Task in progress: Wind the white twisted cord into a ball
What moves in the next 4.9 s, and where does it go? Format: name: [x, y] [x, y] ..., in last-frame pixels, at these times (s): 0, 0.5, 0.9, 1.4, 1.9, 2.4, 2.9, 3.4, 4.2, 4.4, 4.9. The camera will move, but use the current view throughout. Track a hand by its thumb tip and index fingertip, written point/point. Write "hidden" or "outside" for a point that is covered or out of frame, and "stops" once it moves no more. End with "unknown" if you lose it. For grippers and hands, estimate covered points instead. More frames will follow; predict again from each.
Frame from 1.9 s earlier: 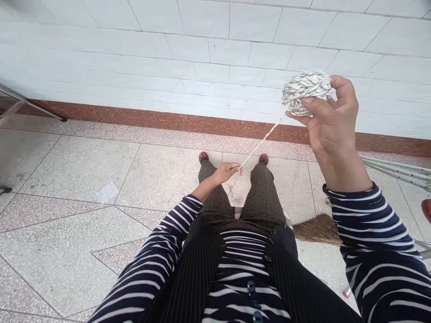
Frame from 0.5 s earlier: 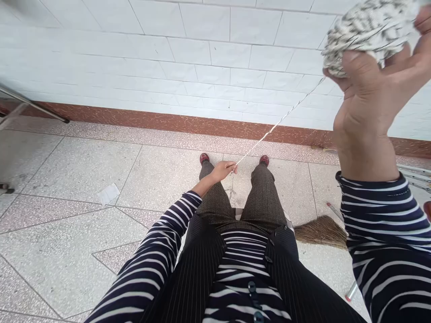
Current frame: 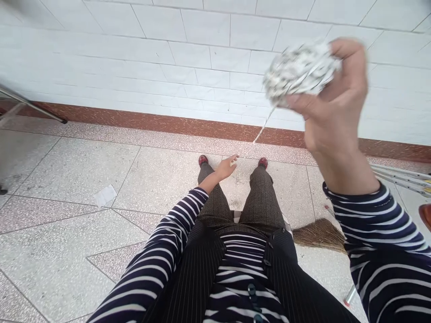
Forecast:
ball of white twisted cord: [300, 74] [285, 96] [288, 100] [271, 119] [254, 166] [263, 168] [273, 147] [287, 142] [289, 118] [298, 106] [314, 80]
left hand: [237, 165]/[240, 157] [253, 163]/[254, 166] [242, 173]/[244, 172] [254, 168]/[255, 173] [251, 157]/[246, 165] [247, 158]/[245, 164] [247, 155]/[246, 164] [244, 165]/[241, 175] [245, 166]/[246, 170] [243, 166]/[245, 171] [239, 171]/[239, 177]
right hand: [273, 112]/[311, 67] [273, 109]/[303, 88] [275, 117]/[304, 93] [263, 133]/[273, 111] [256, 170]/[250, 155] [269, 174]/[259, 152] [279, 154]/[273, 133] [291, 148]/[285, 128] [294, 130]/[300, 100] [299, 125]/[313, 86] [317, 107]/[336, 55]

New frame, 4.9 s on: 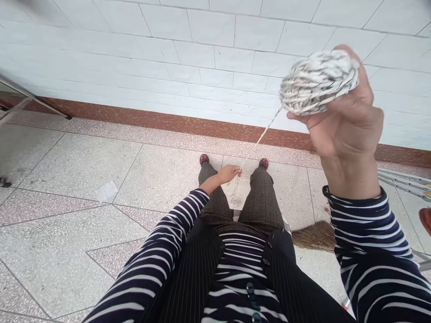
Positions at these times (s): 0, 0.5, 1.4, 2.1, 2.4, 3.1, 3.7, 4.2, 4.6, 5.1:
ball of white twisted cord: [318, 82] [276, 111] [289, 106] [305, 101] [275, 119] [382, 39] [329, 76] [321, 89] [321, 82] [308, 87]
left hand: [240, 171]/[240, 177] [257, 156]/[257, 160] [252, 161]/[253, 161] [240, 163]/[245, 166] [257, 154]/[258, 144] [236, 168]/[239, 171] [252, 166]/[248, 172] [246, 161]/[248, 166] [244, 156]/[246, 157] [235, 155]/[238, 158]
right hand: [321, 106]/[341, 55] [278, 121]/[287, 90] [293, 119]/[305, 81] [304, 116]/[325, 80] [276, 130]/[282, 100] [369, 71]/outside [321, 101]/[352, 47] [315, 111]/[345, 65] [313, 109]/[357, 43] [307, 115]/[339, 55]

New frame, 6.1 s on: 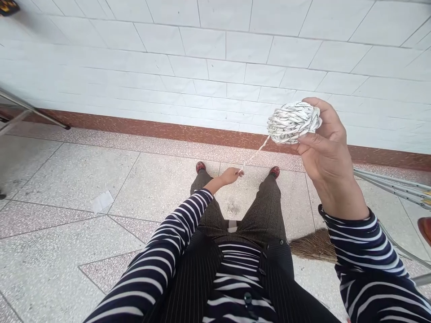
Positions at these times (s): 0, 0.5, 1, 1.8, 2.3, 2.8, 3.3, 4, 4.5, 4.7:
ball of white twisted cord: [294, 122] [280, 126] [281, 128] [302, 125] [265, 143] [285, 127] [253, 182] [265, 176] [272, 178] [270, 179]
left hand: [238, 175]/[243, 177] [253, 180]/[255, 174] [246, 167]/[245, 165] [232, 180]/[238, 182] [260, 147]/[266, 151] [243, 182]/[243, 189] [236, 166]/[234, 176] [248, 186]/[247, 193] [240, 191]/[243, 188] [238, 193]/[239, 186]
right hand: [293, 140]/[307, 104] [285, 139]/[293, 108] [283, 142]/[285, 108] [303, 137]/[308, 106] [264, 152]/[264, 125] [278, 136]/[287, 114] [254, 190]/[250, 175] [263, 185]/[267, 168] [269, 185]/[276, 170] [271, 186]/[276, 171]

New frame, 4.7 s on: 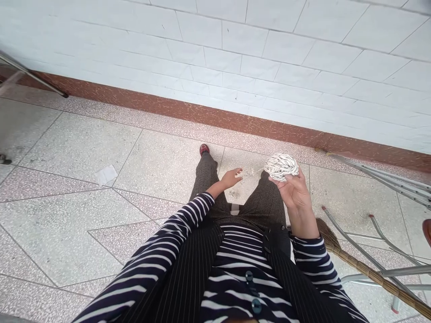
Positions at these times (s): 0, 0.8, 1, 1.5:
ball of white twisted cord: [281, 167] [292, 165] [289, 166] [278, 171]
left hand: [242, 179]/[243, 171] [242, 178]/[242, 184] [248, 181]/[247, 185] [252, 176]/[247, 180]
right hand: [282, 175]/[289, 159] [292, 174]/[302, 159] [289, 175]/[299, 158] [279, 181]/[285, 161]

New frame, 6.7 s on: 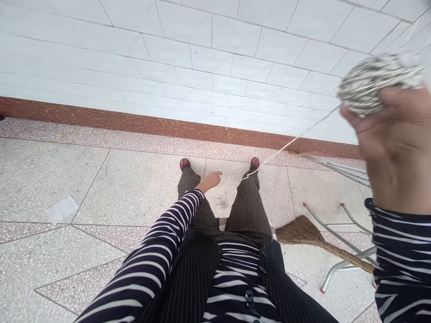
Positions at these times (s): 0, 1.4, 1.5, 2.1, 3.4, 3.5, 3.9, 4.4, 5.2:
ball of white twisted cord: hidden [254, 183] [253, 184] [281, 164] [261, 161] [261, 163] [272, 159] [270, 163] [257, 167]
left hand: [221, 175]/[223, 173] [242, 183]/[248, 177] [244, 185]/[251, 185] [225, 184]/[227, 188] [254, 169]/[256, 173] [251, 172]/[252, 180] [228, 184]/[233, 186] [219, 185]/[221, 186] [247, 180]/[248, 179]

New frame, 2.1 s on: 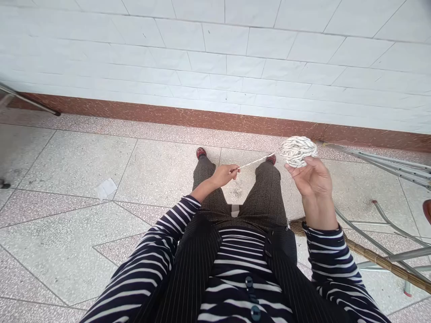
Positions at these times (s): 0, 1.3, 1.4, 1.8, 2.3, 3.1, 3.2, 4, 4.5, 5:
ball of white twisted cord: [298, 152] [275, 147] [275, 149] [288, 146] [286, 150] [270, 153] [273, 154] [306, 142] [333, 154] [365, 132]
left hand: [237, 171]/[240, 175] [267, 156]/[270, 161] [264, 159]/[264, 168] [240, 171]/[245, 174] [232, 172]/[234, 174] [259, 167]/[260, 167] [256, 172]/[254, 174] [228, 167]/[229, 172] [221, 130]/[227, 130] [222, 145]/[229, 141]
right hand: [302, 159]/[306, 148] [277, 151]/[279, 142] [278, 153]/[280, 144] [291, 150]/[295, 142] [290, 155]/[293, 142] [271, 157]/[275, 149] [274, 157]/[278, 152] [305, 149]/[312, 139] [333, 170]/[344, 145] [364, 145]/[397, 124]

